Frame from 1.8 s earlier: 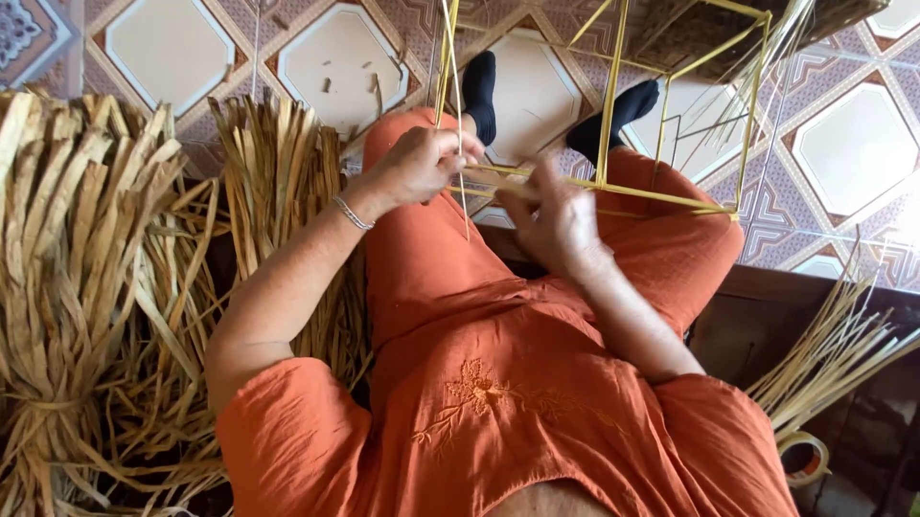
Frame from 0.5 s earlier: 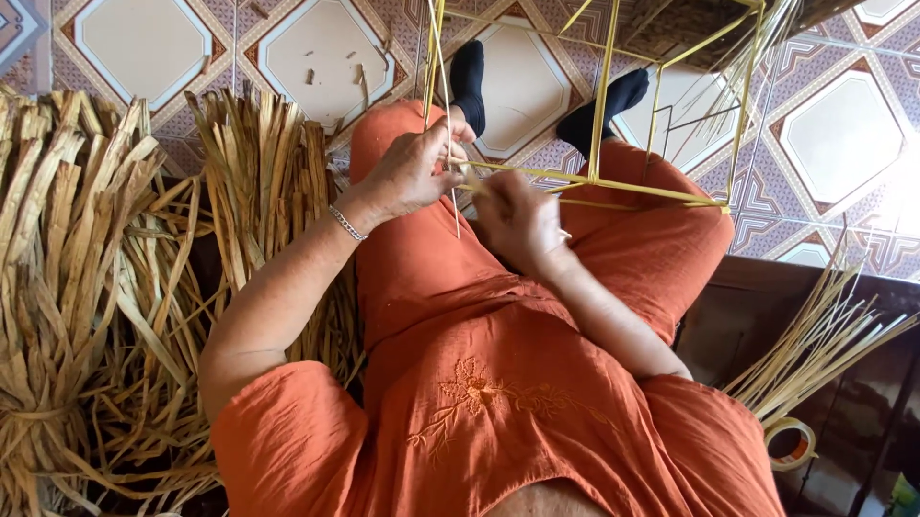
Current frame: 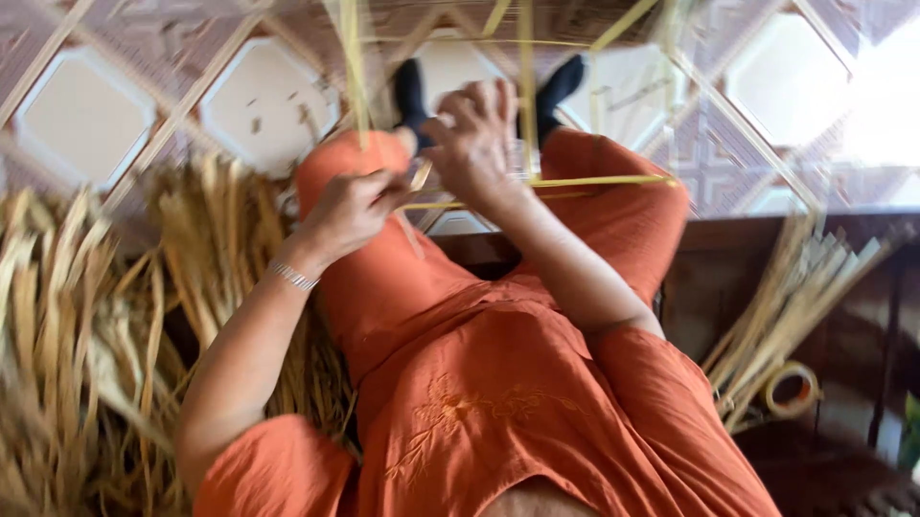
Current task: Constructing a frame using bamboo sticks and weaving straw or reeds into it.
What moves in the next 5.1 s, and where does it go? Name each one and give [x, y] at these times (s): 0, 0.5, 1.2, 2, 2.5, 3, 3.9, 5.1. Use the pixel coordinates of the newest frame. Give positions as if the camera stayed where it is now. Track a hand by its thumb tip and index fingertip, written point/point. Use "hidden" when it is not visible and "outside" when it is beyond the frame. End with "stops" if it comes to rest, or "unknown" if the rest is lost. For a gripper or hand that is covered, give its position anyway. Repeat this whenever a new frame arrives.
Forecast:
yellow wire frame: [515, 83] [516, 64] [509, 43] [499, 47] [498, 74] [494, 83] [494, 96] [498, 85]
thin bamboo stick: [354, 72] outside outside outside [343, 83] [336, 89] [322, 98] [315, 87]
thin bamboo stick: hidden hidden outside outside [397, 58] [388, 78] [380, 100] [362, 94]
flat dried straw strip: [420, 175] [417, 198] [417, 189] [406, 197] [402, 185] [404, 196] [416, 188] [408, 187]
left hand: [406, 194]/[403, 187] [405, 186]/[404, 188] [401, 177]/[404, 184] [389, 172]/[393, 183] [385, 169]/[386, 180] [401, 147]/[393, 147] [399, 153]/[392, 155] [405, 173]/[407, 170]
right hand: [424, 149]/[427, 131] outside outside [764, 31]/[766, 29] [402, 154]/[413, 148] [406, 175]/[410, 160] [437, 204]/[442, 194] [424, 197]/[427, 191]

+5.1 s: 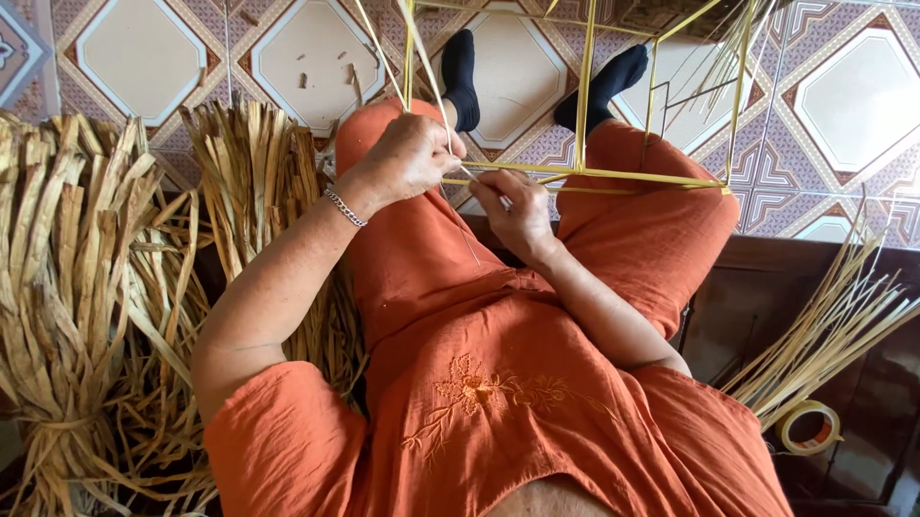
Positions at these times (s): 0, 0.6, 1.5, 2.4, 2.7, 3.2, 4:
yellow wire frame: [572, 83] [573, 87] [578, 85] [578, 92] [580, 92] [575, 96] [582, 66]
thin bamboo stick: [382, 57] [373, 58] [350, 58] [368, 67] [369, 66] [355, 56] [310, 5]
thin bamboo stick: [428, 72] [413, 76] [474, 70] [461, 71] [464, 71] [421, 67] [353, 5]
flat dried straw strip: [457, 175] [449, 180] [478, 163] [471, 178] [487, 156] [476, 187] [484, 222]
left hand: [458, 160]/[459, 157] [455, 159]/[465, 153] [456, 167]/[475, 134] [460, 172]/[465, 157] [462, 172]/[474, 137] [471, 172]/[472, 172] [470, 171]/[481, 168]
right hand: [473, 189]/[477, 183] [466, 200]/[471, 192] [502, 158]/[517, 158] [495, 198]/[485, 187] [512, 132]/[517, 135] [489, 195]/[496, 193] [519, 195]/[528, 198]

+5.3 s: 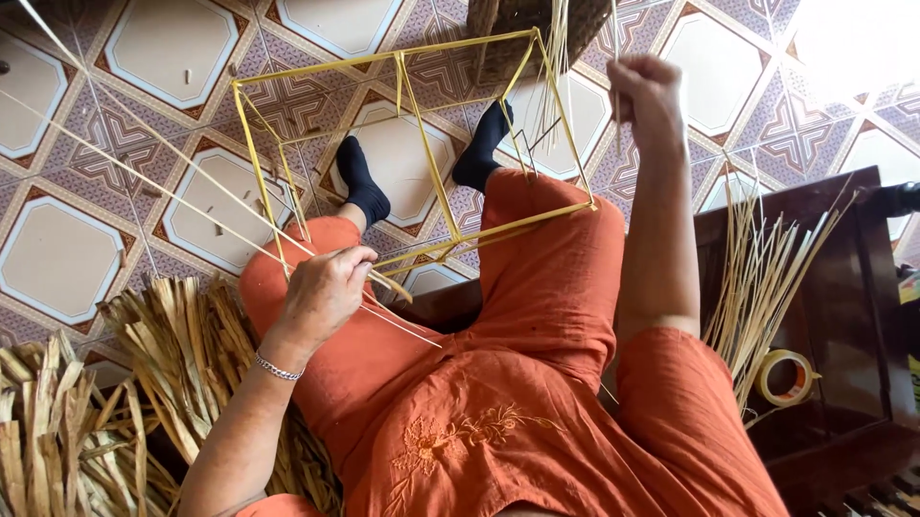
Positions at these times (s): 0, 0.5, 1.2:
yellow wire frame: [417, 151] [411, 158] [421, 169]
thin bamboo stick: [158, 187] [163, 201] [199, 218]
thin bamboo stick: [187, 158] [208, 187] [231, 203]
thin bamboo stick: [615, 50] [420, 167] [313, 203]
flat dried straw strip: [391, 286] [392, 289] [380, 303]
left hand: [369, 262]/[372, 256] [370, 258]/[369, 245] [341, 238]/[339, 244]
right hand: [611, 67]/[611, 71] [438, 248]/[445, 246] [387, 283]/[381, 274]

